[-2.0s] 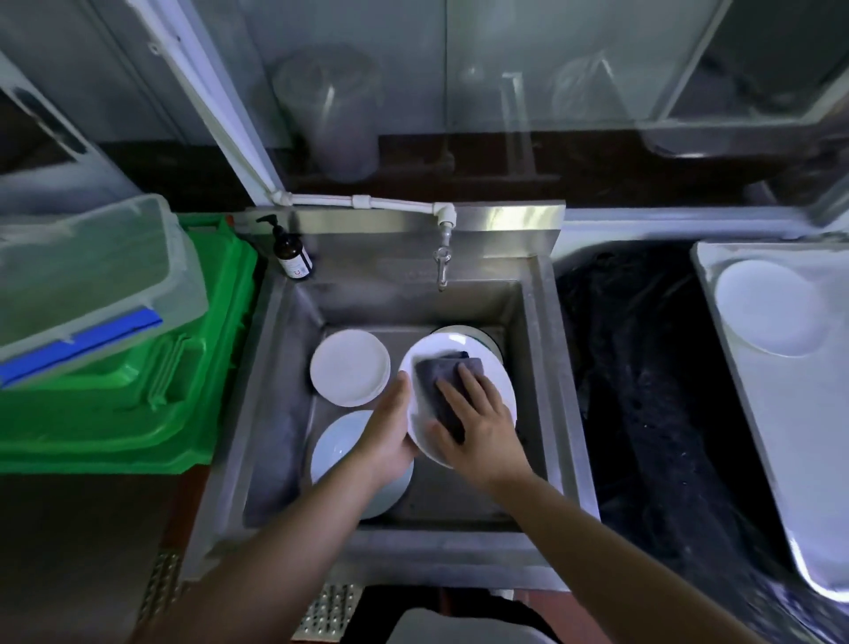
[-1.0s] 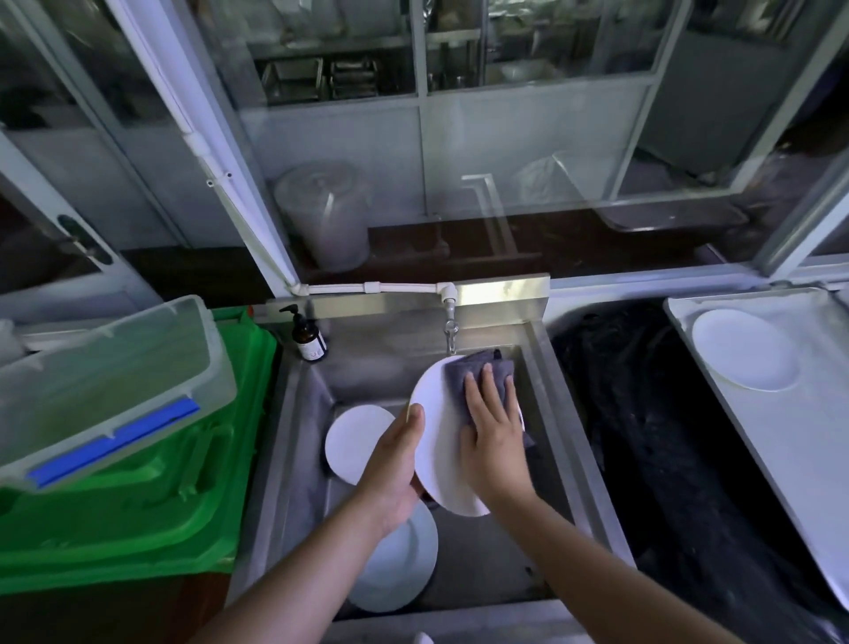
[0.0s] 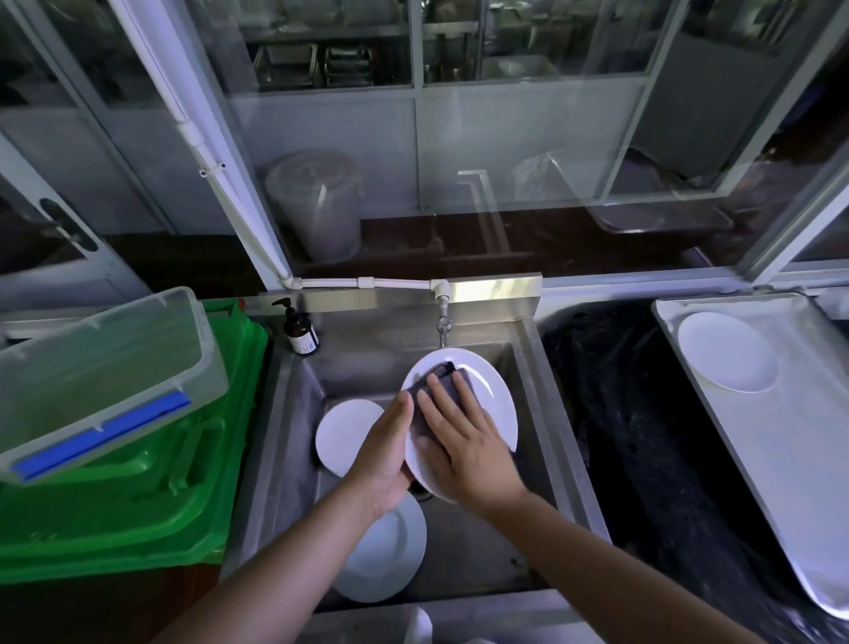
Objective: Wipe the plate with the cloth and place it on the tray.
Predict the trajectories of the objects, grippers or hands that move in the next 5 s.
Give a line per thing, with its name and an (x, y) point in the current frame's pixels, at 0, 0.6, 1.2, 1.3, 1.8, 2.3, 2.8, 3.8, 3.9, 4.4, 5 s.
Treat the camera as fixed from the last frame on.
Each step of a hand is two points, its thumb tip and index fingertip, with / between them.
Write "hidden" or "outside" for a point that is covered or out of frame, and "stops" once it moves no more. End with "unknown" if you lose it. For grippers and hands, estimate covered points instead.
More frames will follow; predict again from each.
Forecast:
white plate: (458, 424) (454, 413) (441, 410) (442, 411) (441, 411) (439, 430) (445, 437) (445, 459) (451, 467) (465, 448) (462, 422)
dark grey cloth: (439, 402) (463, 378) (469, 393) (479, 399) (435, 444) (422, 463) (426, 456) (436, 439) (452, 403) (484, 389) (477, 364)
left hand: (410, 393)/(434, 391) (408, 383)/(434, 389) (386, 390)/(423, 392) (390, 390)/(426, 391) (383, 395)/(432, 405) (380, 395)/(428, 417) (385, 403)/(427, 417) (392, 420)/(434, 427) (400, 427)/(434, 428) (412, 409)/(446, 416) (406, 388)/(441, 395)
right hand: (424, 434)/(420, 390) (444, 402)/(446, 364) (463, 427)/(457, 390) (460, 420)/(463, 384) (434, 486)/(415, 449) (428, 506)/(408, 474) (422, 490)/(408, 455) (436, 470)/(427, 436) (449, 428)/(442, 395) (476, 405)/(473, 375) (471, 379)/(465, 353)

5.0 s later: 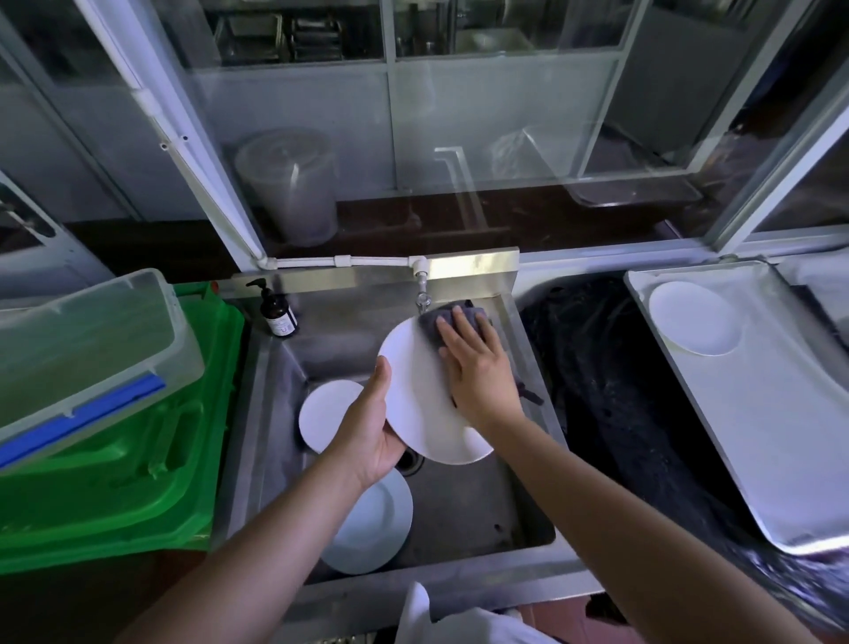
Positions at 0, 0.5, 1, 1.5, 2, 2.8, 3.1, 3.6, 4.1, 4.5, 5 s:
white plate: (442, 389) (440, 397) (437, 411) (437, 393) (420, 393) (408, 389) (413, 394) (403, 399) (417, 413) (421, 410) (412, 408)
dark grey cloth: (455, 333) (435, 342) (417, 386) (418, 378) (421, 405) (415, 421) (401, 420) (423, 405) (432, 399) (449, 350) (384, 397)
left hand: (385, 358)/(421, 365) (382, 364)/(416, 369) (379, 374)/(414, 379) (378, 361)/(417, 366) (369, 366)/(413, 376) (349, 367)/(400, 376) (352, 370)/(400, 386) (353, 382)/(371, 391) (411, 427)/(412, 424) (419, 398)/(427, 399) (335, 368)/(406, 377)
right hand: (449, 348)/(443, 323) (435, 361)/(426, 334) (413, 411)/(401, 382) (408, 401)/(398, 372) (424, 442)/(409, 400) (416, 481)/(411, 408) (402, 467)/(393, 423) (440, 424)/(423, 408) (447, 408)/(427, 383) (452, 384)/(444, 326) (403, 439)/(368, 399)

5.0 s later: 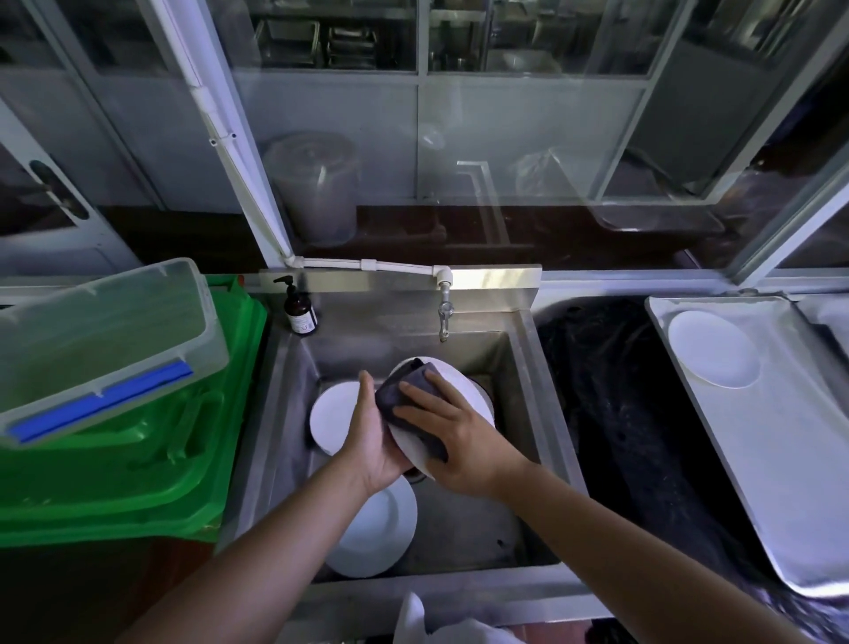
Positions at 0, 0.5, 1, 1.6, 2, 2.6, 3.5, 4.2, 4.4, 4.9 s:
white plate: (436, 416) (423, 393) (439, 406) (437, 421) (441, 417) (440, 393) (451, 412) (431, 391) (432, 399) (446, 438)
dark grey cloth: (413, 402) (453, 404) (483, 383) (464, 367) (468, 363) (483, 352) (461, 336) (427, 389) (425, 399) (443, 432)
left hand: (365, 370)/(432, 384) (374, 371)/(416, 377) (393, 381)/(427, 389) (400, 394)/(430, 397) (406, 386)/(431, 392) (394, 364)/(431, 373) (401, 371)/(437, 381) (386, 362)/(429, 371) (387, 369)/(430, 379) (406, 403)/(441, 407)
right hand: (428, 445)/(397, 403) (451, 450)/(447, 397) (486, 363)/(498, 345) (461, 358)/(471, 336) (468, 353)/(476, 332) (483, 359)/(494, 332) (467, 341)/(468, 318) (450, 430)/(436, 381) (439, 431)/(428, 388) (456, 409)/(442, 385)

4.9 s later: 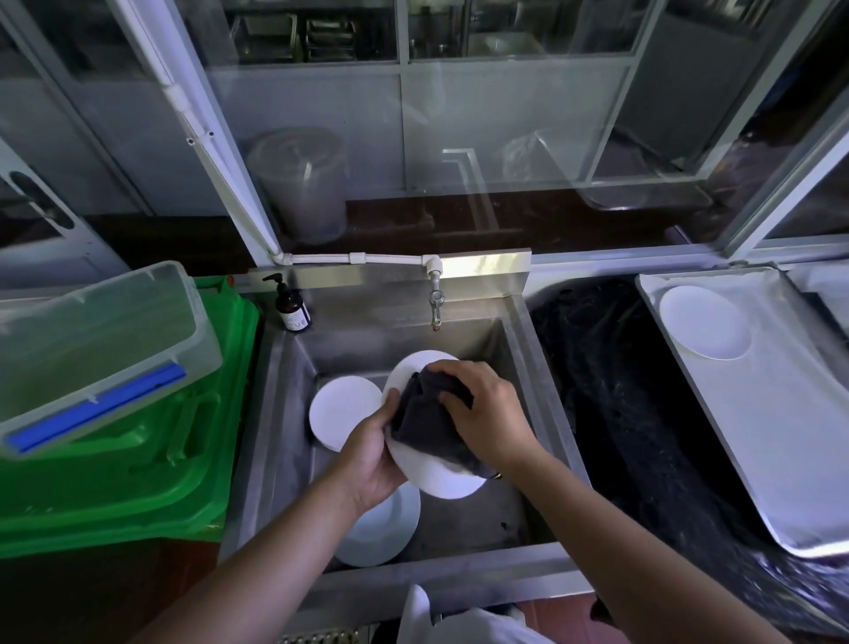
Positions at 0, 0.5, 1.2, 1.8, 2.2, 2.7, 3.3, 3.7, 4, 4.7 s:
white plate: (439, 424) (437, 424) (437, 422) (417, 420) (443, 434) (451, 450) (426, 404) (479, 405) (589, 405) (721, 347)
dark grey cloth: (435, 417) (439, 425) (432, 395) (428, 407) (446, 388) (474, 362) (458, 413) (481, 409) (600, 400) (788, 368)
left hand: (397, 391)/(433, 393) (391, 395)/(429, 401) (400, 392)/(430, 392) (393, 399)/(396, 412) (426, 408)/(424, 405) (413, 393)/(428, 413) (369, 365)/(395, 383) (435, 371)/(466, 393) (568, 369)/(583, 388) (738, 352)/(732, 343)
right hand: (446, 394)/(432, 371) (408, 455)/(411, 404) (410, 414)/(412, 375) (454, 426)/(427, 395) (458, 411)/(449, 377) (481, 370)/(477, 344) (469, 443)/(432, 409) (474, 445)/(457, 403) (611, 442)/(585, 398) (835, 424)/(789, 377)

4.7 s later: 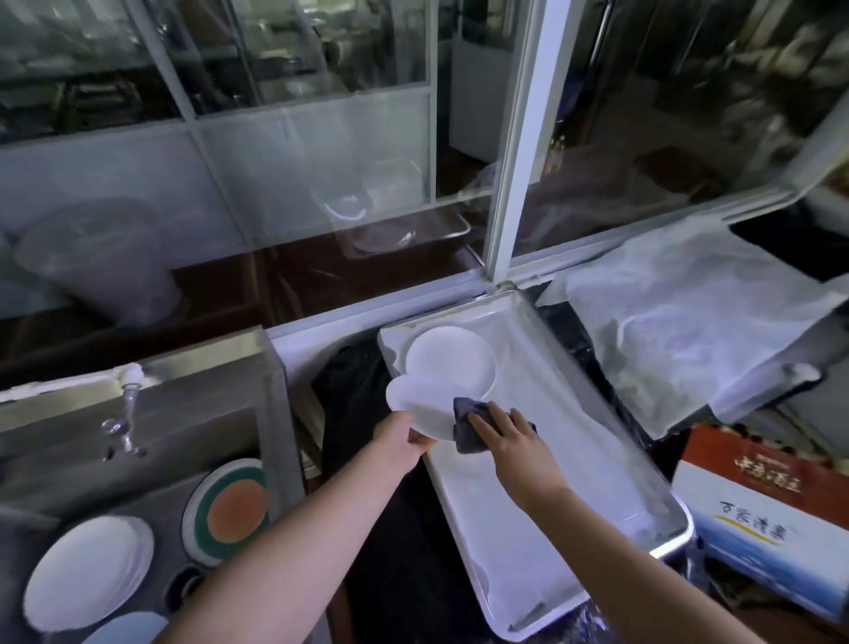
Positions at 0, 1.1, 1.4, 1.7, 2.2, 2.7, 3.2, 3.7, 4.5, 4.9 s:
white plate: (434, 406) (451, 366) stops
dark grey cloth: (476, 425) (490, 432) (469, 427) (383, 432) (126, 565) (118, 638) (153, 623) (170, 616) (132, 578) (31, 607)
white plate: (84, 572) (84, 572) (84, 572) (84, 572) (84, 572) (84, 572) (85, 569) (82, 540) (96, 603) (74, 596)
left hand: (427, 418)/(425, 408) (429, 383)/(427, 386) (418, 401)/(420, 398) (347, 445)/(342, 435) (62, 641)/outside outside (47, 609)/(56, 608) (50, 563)/(62, 546) (31, 594)/(58, 579) outside/(42, 584)
right hand: (518, 481)/(480, 433) (523, 463)/(492, 429) (506, 460)/(472, 423) (415, 461)/(383, 423) (168, 574)/(128, 544) outside/(130, 618) (167, 639)/(161, 603) (180, 637)/(178, 601) (147, 604)/(140, 556) outside/(15, 614)

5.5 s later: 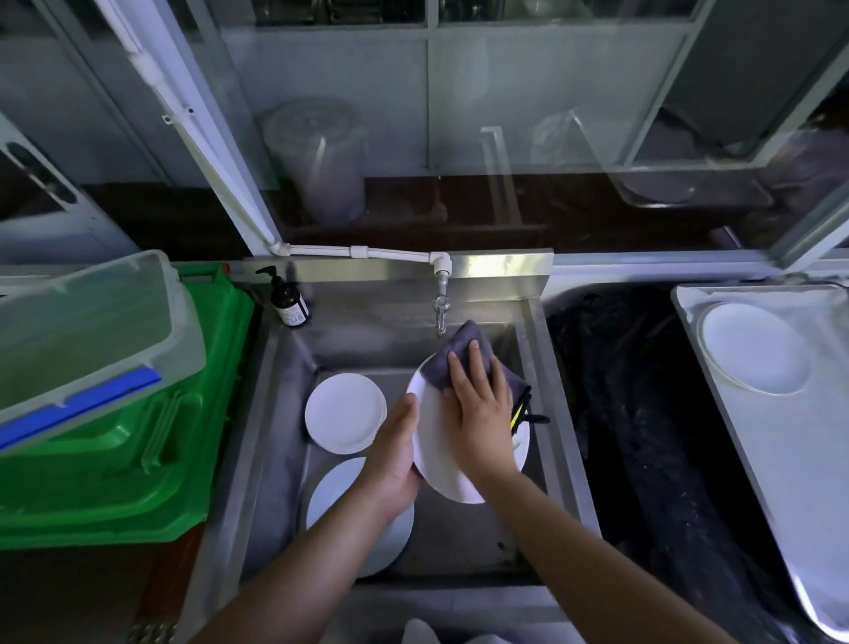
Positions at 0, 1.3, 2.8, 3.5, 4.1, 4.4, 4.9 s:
dark grey cloth: (475, 370) (446, 424) (406, 428) (451, 439) (401, 489) (410, 467) (421, 431)
white plate: (467, 426) (445, 462) (408, 428) (408, 432) (411, 437) (425, 457) (433, 461)
left hand: (418, 395)/(439, 392) (396, 435)/(423, 428) (342, 412)/(385, 412) (334, 420)/(379, 413) (345, 413)/(385, 419) (364, 424)/(404, 434) (376, 429)/(412, 429)
right hand: (450, 388)/(449, 356) (403, 460)/(413, 411) (382, 473)/(369, 437) (431, 483)/(423, 438) (393, 541)/(374, 498) (396, 517)/(384, 478) (409, 473)/(394, 434)

